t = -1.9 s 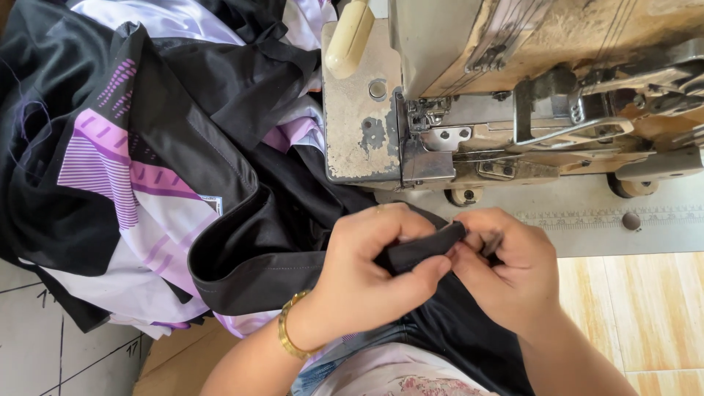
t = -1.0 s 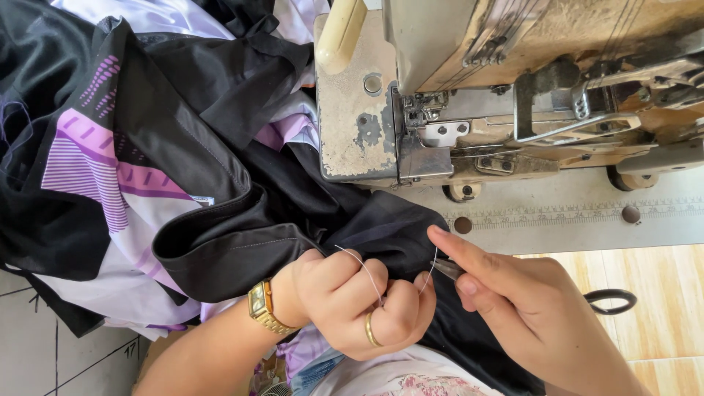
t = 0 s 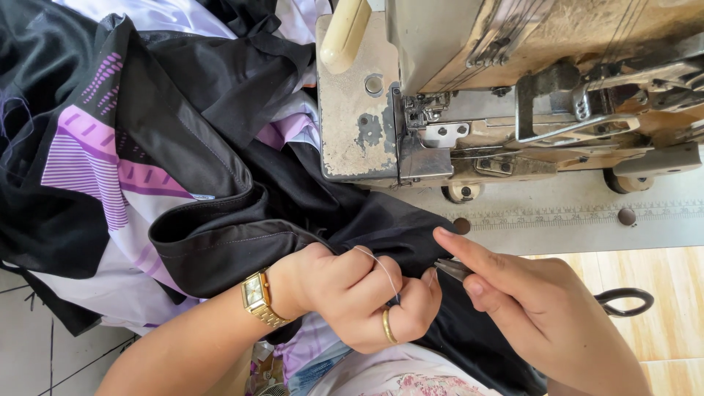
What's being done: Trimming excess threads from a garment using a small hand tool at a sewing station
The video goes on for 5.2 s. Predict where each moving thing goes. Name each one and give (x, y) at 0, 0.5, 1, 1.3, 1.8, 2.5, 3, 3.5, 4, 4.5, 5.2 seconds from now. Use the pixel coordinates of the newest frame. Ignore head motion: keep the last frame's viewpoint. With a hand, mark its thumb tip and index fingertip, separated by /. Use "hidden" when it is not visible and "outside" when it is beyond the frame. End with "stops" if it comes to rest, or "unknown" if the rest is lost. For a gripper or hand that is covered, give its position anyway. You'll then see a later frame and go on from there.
black, purple and white jersey: (218, 209) (218, 211) (227, 210) (228, 213) (231, 216) (221, 219) (222, 220) (258, 233) (237, 234) (238, 228) (242, 228)
black-handled scissors: (539, 286) (573, 236) (566, 232) stops
left hand: (431, 290)/(427, 279) (415, 268)/(414, 270) (444, 271)/(426, 275) (451, 286)/(433, 282) (459, 287)/(433, 294) (439, 290)/(405, 284) (421, 266)/(389, 269) (287, 170)/(224, 199) (463, 231)/(425, 236) (452, 237)/(416, 235) (386, 224)/(343, 233)
right hand: (474, 285)/(442, 231) (473, 219)/(470, 207) (474, 247)/(467, 224) (473, 243)/(471, 259) (504, 285)/(499, 294) (559, 251)/(558, 250) (511, 218)/(516, 238) (563, 206)/(587, 241) (552, 179)/(575, 233) (489, 231)/(474, 237) (575, 161)/(569, 208)

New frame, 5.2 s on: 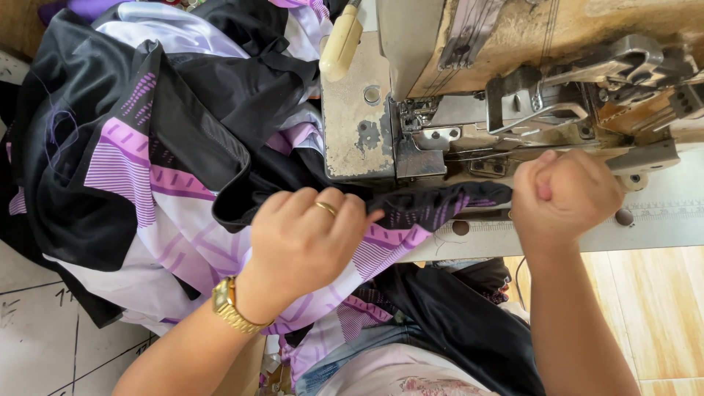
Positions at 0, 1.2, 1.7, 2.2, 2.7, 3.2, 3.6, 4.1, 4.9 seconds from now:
black, purple and white jersey: (253, 220) (250, 222) (253, 222) (285, 240) (292, 239) (290, 223) (285, 225) (293, 237) (276, 231)
left hand: (379, 212)/(342, 223) (446, 218)/(423, 224) (399, 229)/(372, 232) (355, 224)/(328, 236) (339, 150)/(336, 162) (433, 189)/(425, 156) (438, 198)/(440, 184) (366, 184)/(314, 202) (443, 211)/(415, 210)
right hand: (558, 159)/(554, 202) (477, 222)/(473, 226) (513, 170)/(537, 211) (573, 149)/(585, 207) (520, 146)/(532, 192) (569, 142)/(580, 189) (574, 127)/(578, 187) (551, 166)/(552, 204) (561, 175)/(563, 202)

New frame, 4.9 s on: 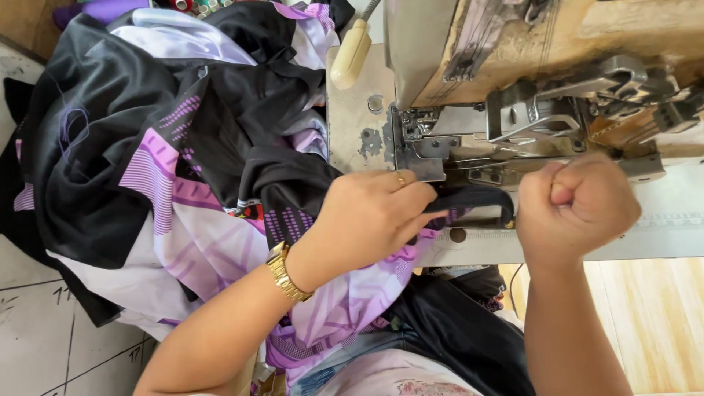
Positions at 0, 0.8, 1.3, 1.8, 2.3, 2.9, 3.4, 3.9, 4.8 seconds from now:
black, purple and white jersey: (280, 231) (306, 233) (270, 234) (300, 223) (279, 229) (286, 227) (301, 226) (299, 216) (298, 218)
left hand: (442, 214)/(415, 213) (272, 137)/(264, 122) (410, 226)/(377, 233) (244, 128)/(214, 140) (493, 211)/(464, 216) (380, 179)/(348, 198) (218, 109)/(171, 154) (194, 83)/(180, 104) (168, 37)/(149, 50)
right hand: (554, 184)/(556, 209) (541, 183)/(544, 208) (570, 204)/(575, 218) (612, 202)/(625, 227) (625, 199)/(533, 176) (498, 186)/(528, 220) (548, 204)/(579, 240) (559, 200)/(589, 236) (582, 204)/(611, 244)

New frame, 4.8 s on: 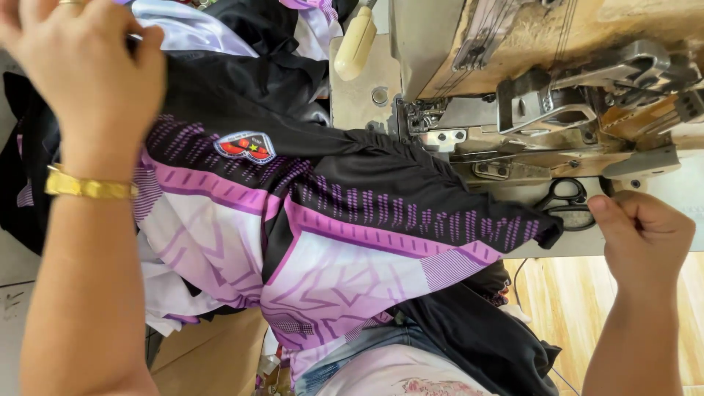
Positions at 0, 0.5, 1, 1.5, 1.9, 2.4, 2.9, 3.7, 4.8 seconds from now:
black, purple and white jersey: (303, 215) (304, 218) (271, 205) (270, 211) (274, 205) (273, 206) (273, 207) (277, 206) (270, 198)
left hand: (167, 29)/(147, 43) (387, 162)/(382, 150) (194, 83)/(164, 100) (339, 150)/(343, 115) (397, 150)/(346, 162) (415, 160)/(364, 175) (415, 154)/(369, 177) (446, 188)/(426, 208) (412, 230)/(412, 223)
right hand: (592, 198)/(623, 239) (595, 199)/(618, 238) (629, 212)/(627, 222) (393, 191)/(407, 159) (431, 171)/(433, 155) (441, 172)/(432, 171) (465, 188)/(461, 186) (480, 188)/(476, 204) (467, 220)/(476, 225)

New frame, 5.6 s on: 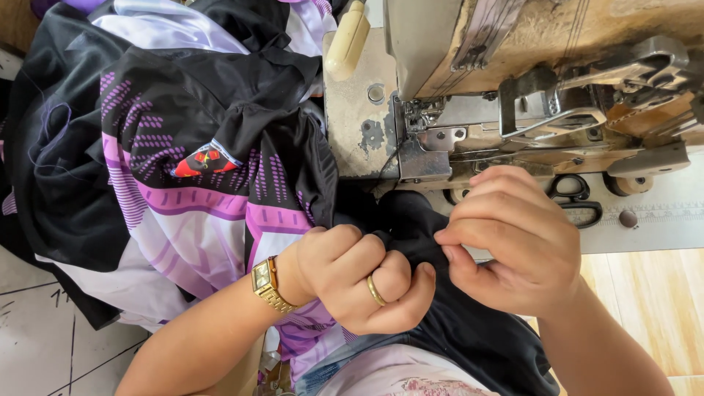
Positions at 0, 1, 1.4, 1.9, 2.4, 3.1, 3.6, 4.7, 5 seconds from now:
black, purple and white jersey: (253, 209) (250, 211) (250, 213) (253, 217) (287, 233) (286, 224) (305, 225) (308, 220) (312, 228)
left hand: (425, 277)/(425, 270) (441, 280)/(445, 263) (452, 284)/(411, 297) (423, 243)/(428, 240) (351, 185)/(331, 194) (219, 168)/(228, 142) (198, 139)/(169, 156) (154, 121)/(111, 104) (205, 169)/(190, 108)
right hand: (446, 234)/(444, 240) (457, 257)/(461, 252) (461, 248)/(467, 266) (494, 264)/(508, 277) (586, 204)/(583, 214) (601, 184)/(597, 187) (640, 189)/(638, 193) (651, 201)/(646, 204) (640, 205)/(636, 205)

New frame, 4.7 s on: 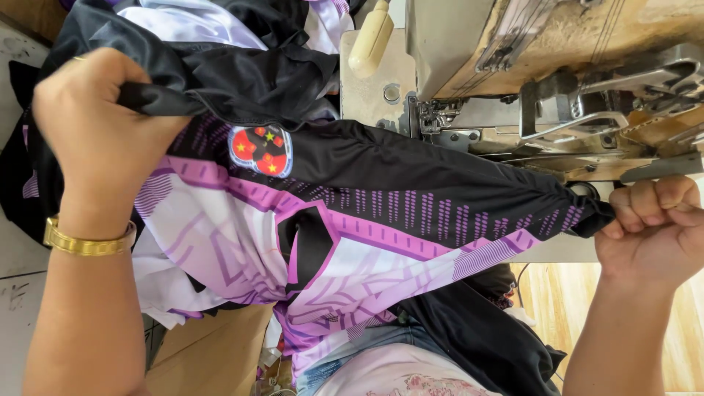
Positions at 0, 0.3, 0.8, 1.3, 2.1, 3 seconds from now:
black, purple and white jersey: (324, 215) (324, 224) (323, 226) (329, 226) (333, 223) (336, 241)
left hand: (178, 111)/(138, 92) (226, 160)/(214, 99) (203, 128)/(209, 121) (163, 86)/(164, 91) (160, 73)/(144, 102) (417, 201)/(385, 190)
right hand: (669, 209)/(664, 212) (659, 213)/(654, 212) (644, 218)/(641, 214) (676, 227)/(670, 227) outside/(703, 235) unknown

